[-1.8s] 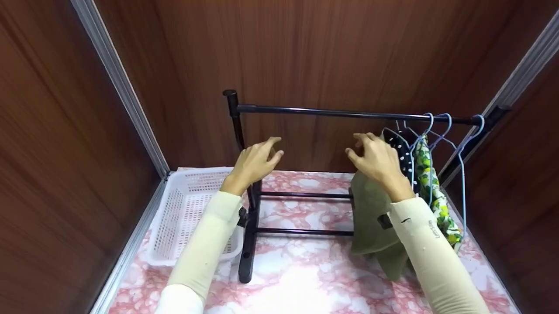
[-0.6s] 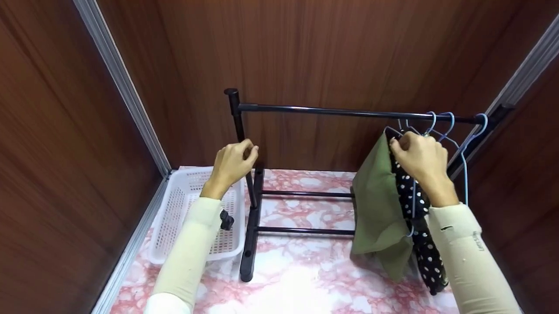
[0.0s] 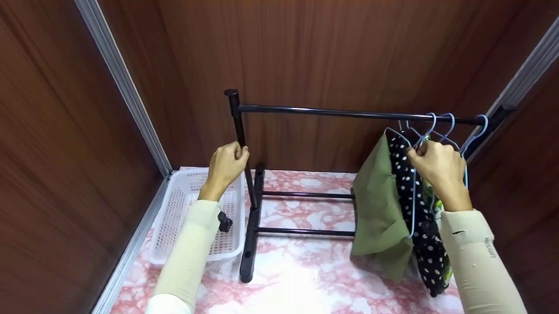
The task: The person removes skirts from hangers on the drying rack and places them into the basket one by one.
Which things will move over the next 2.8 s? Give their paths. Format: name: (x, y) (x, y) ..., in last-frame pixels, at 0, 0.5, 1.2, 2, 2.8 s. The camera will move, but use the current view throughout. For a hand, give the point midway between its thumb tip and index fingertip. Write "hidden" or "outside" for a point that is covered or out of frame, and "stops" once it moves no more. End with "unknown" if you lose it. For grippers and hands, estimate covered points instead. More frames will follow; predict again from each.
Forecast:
olive green skirt: (380, 209) (380, 209) (380, 209) (379, 208) (371, 200)
light blue wire hanger: (416, 148) (415, 150) (414, 149) (410, 147) (400, 141)
right hand: (420, 153) (414, 150) (411, 149) (408, 146) (399, 138)

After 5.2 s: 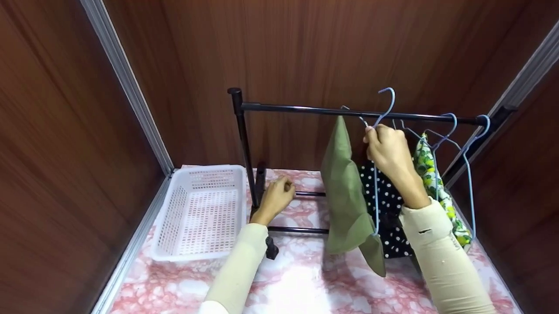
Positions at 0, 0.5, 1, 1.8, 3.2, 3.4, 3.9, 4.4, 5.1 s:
olive green skirt: (348, 194) (343, 194) (340, 195) (334, 195) (329, 195) (327, 194) (320, 187) (314, 183) (309, 180)
light blue wire hanger: (373, 134) (369, 133) (365, 133) (360, 133) (367, 136) (367, 138) (369, 140) stops
left hand: (299, 183) (312, 192) (319, 195) (318, 191) (309, 193) (305, 191) (291, 177) (282, 163) (273, 153)
right hand: (370, 130) (366, 129) (362, 129) (358, 130) (367, 134) (369, 135) (371, 136) stops

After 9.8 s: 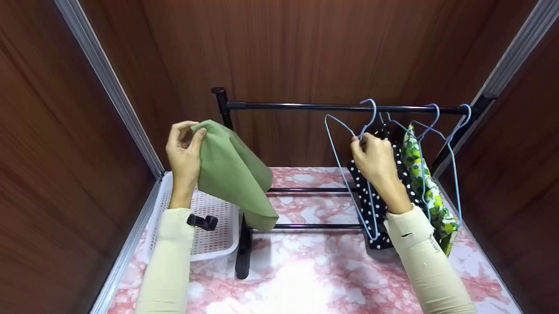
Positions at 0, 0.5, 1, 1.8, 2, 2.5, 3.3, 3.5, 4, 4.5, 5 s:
olive green skirt: (231, 173) (225, 171) (213, 168) (179, 175) (171, 171) (166, 168) (161, 172) (167, 178) (188, 190) (194, 199) (204, 206)
light blue wire hanger: (356, 150) (346, 152) (338, 151) (317, 148) (312, 149) (304, 148) (288, 151) stops
left hand: (206, 124) (191, 121) (170, 118) (137, 117) (130, 116) (124, 115) (134, 120) (144, 125) (165, 138) (178, 153) (193, 165)
right hand: (363, 142) (355, 144) (347, 143) (323, 138) (318, 138) (305, 133) (292, 136) stops

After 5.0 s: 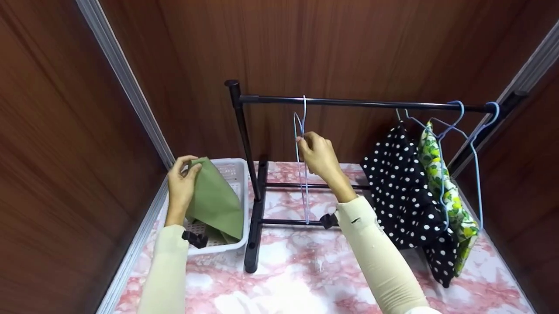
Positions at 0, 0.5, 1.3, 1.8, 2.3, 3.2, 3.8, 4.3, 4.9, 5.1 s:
olive green skirt: (215, 201) (223, 204) (221, 217) (221, 214) (209, 210) stops
left hand: (204, 158) (216, 172) (230, 200) (231, 205) (231, 195) (244, 160) (249, 146) (251, 141) (255, 142) (256, 143)
right hand: (303, 136) (306, 134) (310, 138) (320, 138) (332, 141) (352, 139) (363, 139) (377, 140) (397, 140) (404, 140)

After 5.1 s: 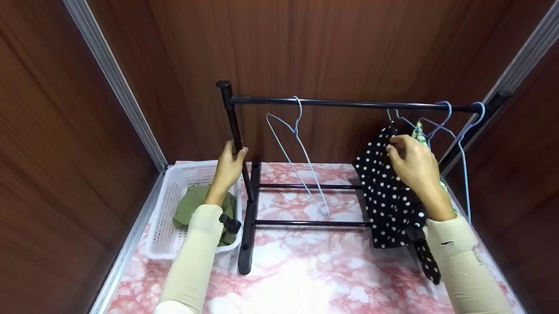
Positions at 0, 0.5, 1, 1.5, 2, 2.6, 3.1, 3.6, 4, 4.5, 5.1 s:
black polka dot skirt: (393, 194) (393, 194) (393, 194) (393, 194) (393, 194) (392, 194) (382, 193) (379, 196) (376, 197) (369, 197) (361, 195)
blue-purple wire hanger: (429, 140) (429, 140) (429, 140) (429, 140) (428, 141) (426, 142) (419, 141) (416, 141) (413, 139) (409, 136) (403, 135)
right hand: (394, 139) (409, 138) (426, 141) (438, 143) (431, 141) (430, 142) (425, 134) (419, 137) (417, 137) (412, 132) (408, 132)

